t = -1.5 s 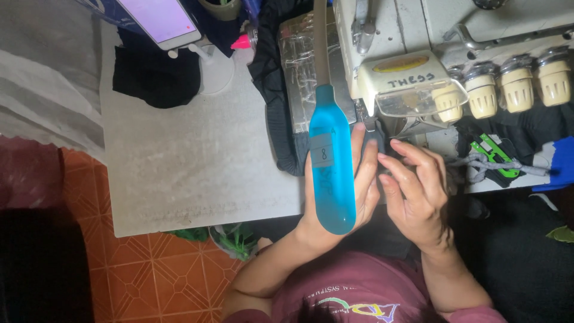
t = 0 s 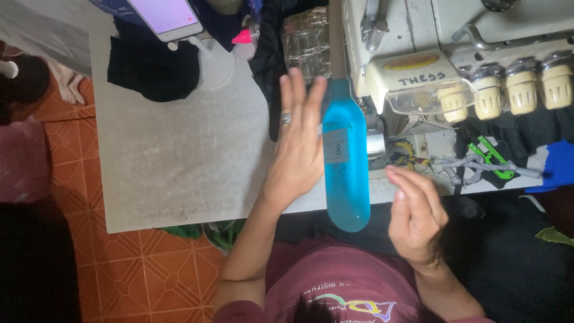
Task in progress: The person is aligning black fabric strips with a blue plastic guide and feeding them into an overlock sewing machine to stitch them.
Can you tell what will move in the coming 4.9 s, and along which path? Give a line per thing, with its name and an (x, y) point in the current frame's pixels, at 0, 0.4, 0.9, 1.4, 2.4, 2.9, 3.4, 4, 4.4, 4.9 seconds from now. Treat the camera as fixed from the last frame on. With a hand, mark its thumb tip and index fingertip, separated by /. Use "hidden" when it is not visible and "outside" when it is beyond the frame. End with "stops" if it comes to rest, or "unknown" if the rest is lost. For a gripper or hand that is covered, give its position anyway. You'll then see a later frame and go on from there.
black ribbed fabric strip: (269, 81) (296, 210) (364, 167) (370, 169) (359, 228) (355, 231) (353, 231) stops
left hand: (310, 132)/(318, 77) (341, 284)/(341, 250) (357, 170)/(347, 144) (366, 171)/(363, 139) (370, 178)/(371, 145) (358, 180)/(357, 182) (362, 182)/(371, 160) (356, 182)/(362, 175) (352, 181)/(355, 179) (356, 185)/(357, 183)
right hand: (401, 188)/(391, 173) (366, 195)/(350, 173) (399, 118)/(405, 141) (379, 169)/(381, 162) (340, 275)/(330, 270) (341, 276)/(327, 269) (341, 267)/(323, 264) (341, 263)/(352, 269) (346, 251)/(351, 256) (357, 243)/(383, 203)

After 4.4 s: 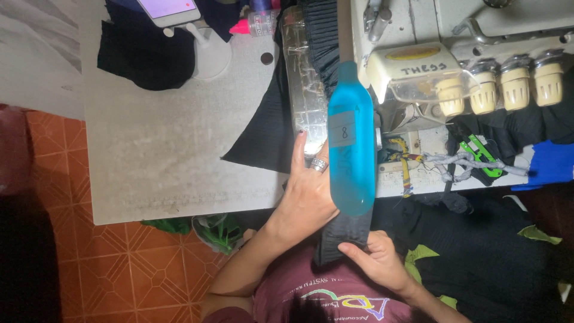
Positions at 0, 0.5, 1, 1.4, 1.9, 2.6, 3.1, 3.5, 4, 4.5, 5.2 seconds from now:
black ribbed fabric strip: (346, 226) (346, 226) (321, 52) (320, 46) (320, 44) (328, 89) (305, 78) stops
black ribbed fabric strip: hidden hidden hidden hidden hidden hidden hidden hidden (291, 220) (269, 230) (306, 219)
left hand: (350, 174)/(353, 173) (354, 178)/(355, 176) (349, 176)/(356, 171) (350, 179)/(352, 186) (364, 144)/(351, 112) (334, 59)/(324, 19) (238, 180)/(239, 164) (193, 205)/(175, 192) (269, 237)/(265, 232) (249, 242)/(245, 244) (291, 263)/(300, 228)
right hand: (341, 245)/(345, 251) (351, 238)/(379, 198) (358, 219)/(373, 194) (361, 212)/(374, 181) (365, 188)/(376, 163) (339, 172)/(356, 168) (346, 196)/(339, 181) (333, 225)/(323, 217) (330, 238)/(322, 231) unknown

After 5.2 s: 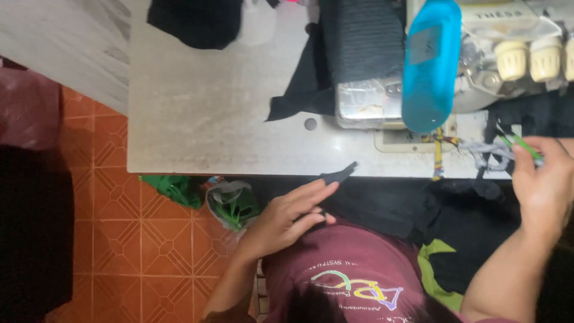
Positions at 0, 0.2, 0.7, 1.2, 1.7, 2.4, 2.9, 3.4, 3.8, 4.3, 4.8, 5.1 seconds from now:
black ribbed fabric strip: (341, 178) (365, 164) (375, 156) (382, 157) (371, 149) (371, 127) (368, 180) (361, 97) (344, 109) (409, 125) (405, 150) (408, 147)
green thread snips: (524, 148) (532, 159) (399, 173) (392, 171) (513, 140) stops
left hand: (323, 217)/(335, 184) (346, 204)/(362, 166) (372, 184)/(384, 138) (374, 182)/(390, 139) (361, 153)/(378, 122) (318, 154)/(329, 128) (390, 198)/(378, 170) (368, 122)/(388, 106) (359, 120)/(370, 111) (356, 134)/(363, 118) (358, 134)/(362, 141) (357, 134)/(358, 151)
right hand: (521, 150)/(526, 143) (536, 159)/(519, 158) (395, 171)/(404, 160) (390, 174)/(396, 155) (500, 137)/(521, 122) (478, 147)/(475, 143) (369, 166)/(363, 155) (422, 84)/(425, 89) (389, 150)/(412, 127) (369, 177)/(375, 155) (389, 184)/(386, 166) (385, 185)/(379, 172)

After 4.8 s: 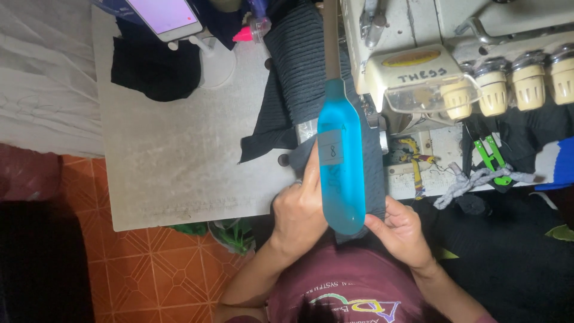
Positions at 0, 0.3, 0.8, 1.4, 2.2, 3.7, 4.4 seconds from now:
black ribbed fabric strip: (298, 67) (298, 67) (298, 67) (298, 50) (279, 76) stops
black ribbed fabric strip: (373, 184) (376, 181) (377, 191) (358, 223) (355, 226) (350, 224) (376, 155)
left hand: (318, 180)/(325, 186) (317, 181)/(320, 198) (328, 173)/(328, 176) (339, 123)/(333, 85) (349, 170)/(328, 178) (346, 173)/(330, 178) (356, 169)/(345, 158)
right hand: (364, 218)/(359, 198) (360, 219)/(353, 205) (366, 220)/(359, 202) (360, 233)/(385, 198) (359, 235)/(370, 210) (355, 215)/(365, 188) (354, 185)/(368, 156)

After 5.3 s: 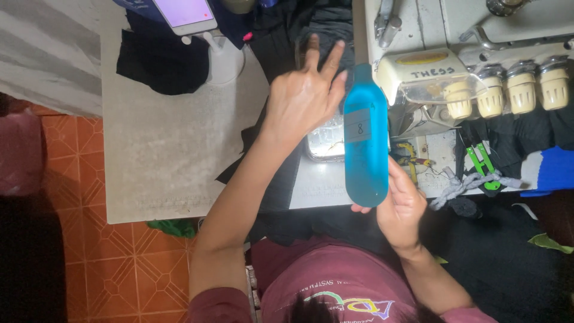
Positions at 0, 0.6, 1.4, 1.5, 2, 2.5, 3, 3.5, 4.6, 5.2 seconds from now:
black ribbed fabric strip: (278, 54) (284, 86) stops
black ribbed fabric strip: (327, 40) (316, 52) (331, 109) (325, 108) (318, 112) (342, 225) (371, 204) (363, 231) (354, 230) (352, 229)
left hand: (347, 78)/(338, 45) (323, 134)/(340, 118) (294, 108)/(321, 80) (306, 110)/(296, 77) (292, 186)/(287, 168) (362, 279)/(344, 268) (357, 155)/(363, 126) (329, 128)/(332, 99) (288, 166)/(286, 156) (282, 167)/(282, 159)
right hand: (375, 181)/(382, 154) (388, 158)/(384, 143) (390, 158)/(386, 145) (391, 167)/(387, 153) (344, 192)/(337, 166) (367, 190)/(356, 170) (355, 235)/(342, 237) (348, 281)/(333, 273) (342, 267)/(330, 273) (343, 258)/(348, 267)

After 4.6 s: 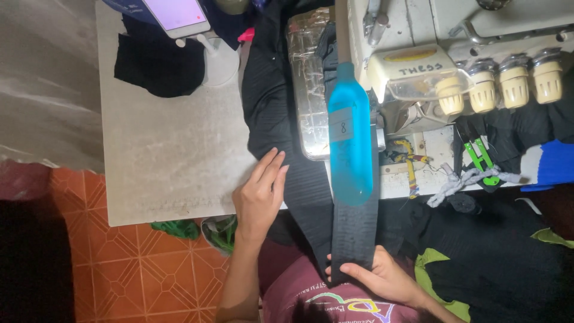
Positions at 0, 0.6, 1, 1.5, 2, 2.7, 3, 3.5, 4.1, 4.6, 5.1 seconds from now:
black ribbed fabric strip: (352, 229) (349, 227) (341, 228) (337, 219) (331, 206) (376, 164) (322, 78) (319, 110) (322, 104) stops
left hand: (285, 166)/(282, 156) (278, 167)/(279, 159) (280, 168)/(282, 160) (279, 168)/(282, 160) (305, 168)/(308, 160) (345, 167)/(344, 160) (338, 141)/(339, 110) (334, 91)/(324, 63) (250, 202)/(261, 193) outside (245, 297)/(283, 278)
right hand: (341, 265)/(329, 272) (342, 257)/(347, 265) (349, 246)/(346, 246) (355, 230)/(370, 198) (361, 212)/(375, 188) (365, 190)/(378, 161) (368, 175)/(377, 148) (364, 163)/(367, 134) (322, 235)/(319, 208) (305, 235)/(297, 238) (335, 240)/(334, 238)

